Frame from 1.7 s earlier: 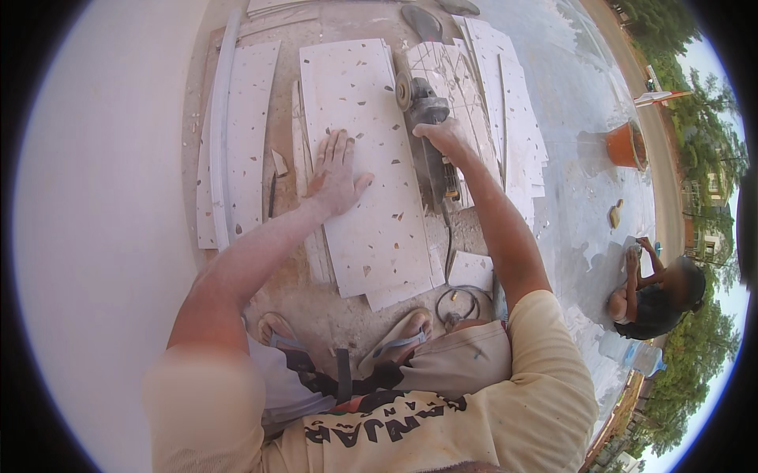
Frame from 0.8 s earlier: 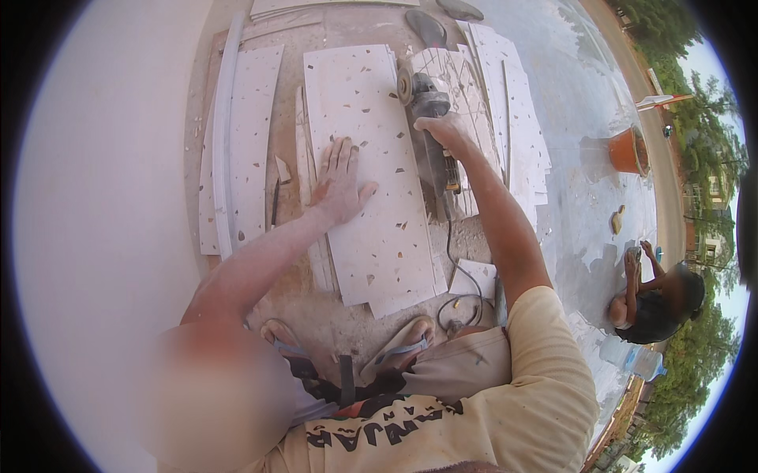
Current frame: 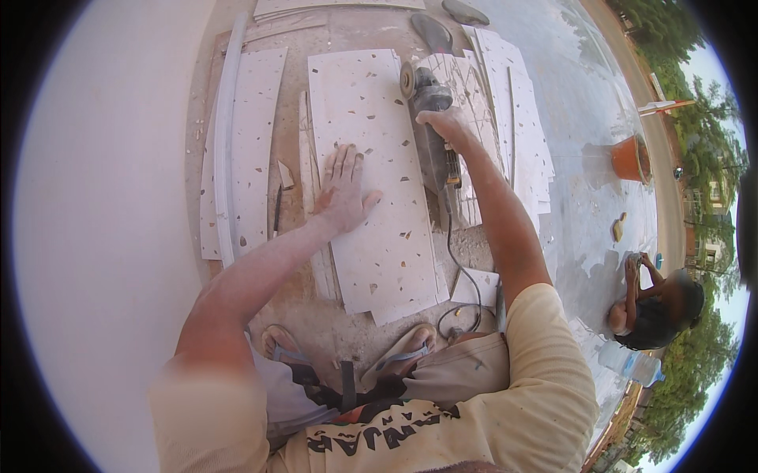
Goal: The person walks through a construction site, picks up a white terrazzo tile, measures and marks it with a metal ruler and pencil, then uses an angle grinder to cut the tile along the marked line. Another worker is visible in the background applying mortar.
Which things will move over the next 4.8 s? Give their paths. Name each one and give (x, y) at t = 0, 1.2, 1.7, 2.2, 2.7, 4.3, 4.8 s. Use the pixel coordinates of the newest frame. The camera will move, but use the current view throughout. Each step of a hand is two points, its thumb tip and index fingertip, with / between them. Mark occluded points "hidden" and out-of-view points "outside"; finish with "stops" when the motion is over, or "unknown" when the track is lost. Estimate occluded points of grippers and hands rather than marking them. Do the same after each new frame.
black corded angle grinder: (435, 122) (431, 110) (430, 104) (430, 100) (430, 96) (427, 83) (425, 78)
right hand: (422, 119)/(433, 124) (418, 104)/(430, 110) (417, 98)/(427, 102) (417, 95)/(428, 99) (415, 90)/(427, 89) (411, 77)/(423, 82) (410, 72)/(420, 74)

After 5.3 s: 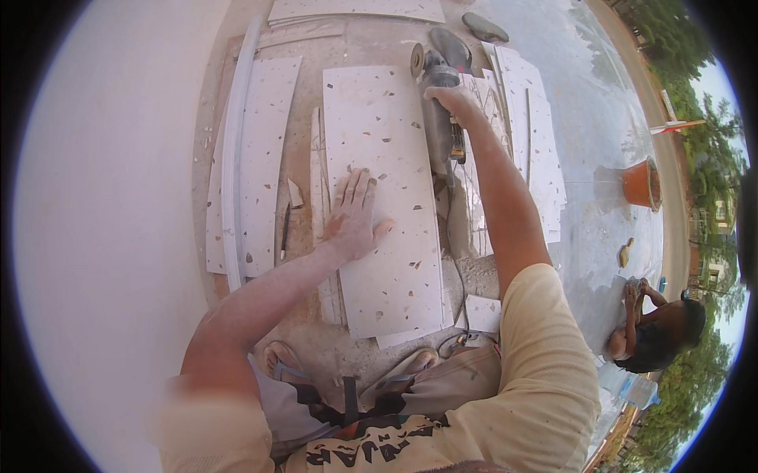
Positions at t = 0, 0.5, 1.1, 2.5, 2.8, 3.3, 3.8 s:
black corded angle grinder: (443, 102) (446, 109) (446, 108) (446, 119) (446, 122) stops
right hand: (428, 94)/(437, 97) (430, 103)/(440, 108) (430, 103)/(440, 107) (428, 113)/(439, 116) (431, 118)/(444, 119) (431, 120)/(444, 120) (432, 125)/(446, 125)

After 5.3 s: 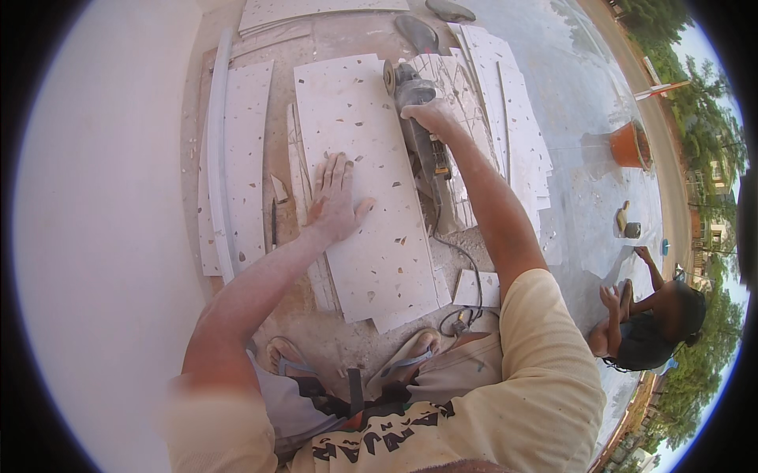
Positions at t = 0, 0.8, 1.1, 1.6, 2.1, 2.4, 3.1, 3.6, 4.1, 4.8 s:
black corded angle grinder: (420, 116) (421, 119) (421, 120) (423, 123) (423, 125) (424, 126) (425, 130) (425, 133) (425, 135) (428, 140)
right hand: (404, 116)/(422, 109) (406, 119)/(422, 117) (407, 120)/(423, 117) (408, 122)/(423, 125) (408, 126)/(423, 126) (408, 128)/(426, 126) (410, 132)/(425, 131) (411, 133)/(425, 135) (412, 137)/(426, 138) (413, 142)/(428, 143)

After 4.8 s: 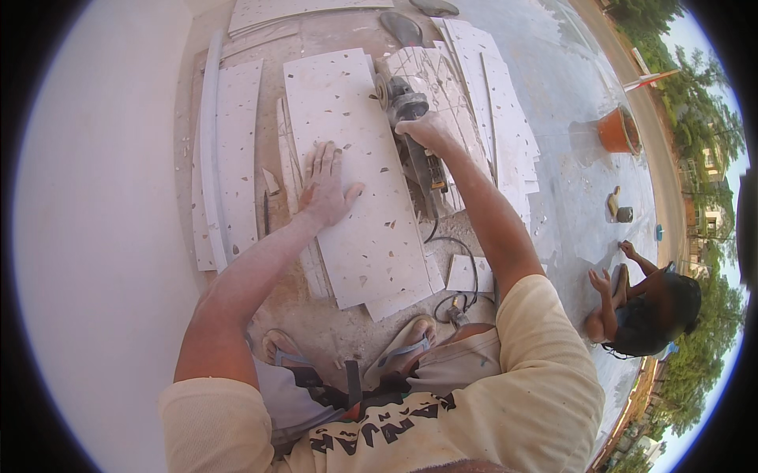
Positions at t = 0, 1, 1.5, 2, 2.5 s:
black corded angle grinder: (415, 128) (416, 133) (418, 137) (419, 143) (489, 202)
right hand: (400, 130)/(415, 132) (401, 136)/(416, 135) (403, 140)/(419, 140) (406, 144)/(419, 147) (474, 204)/(483, 202)

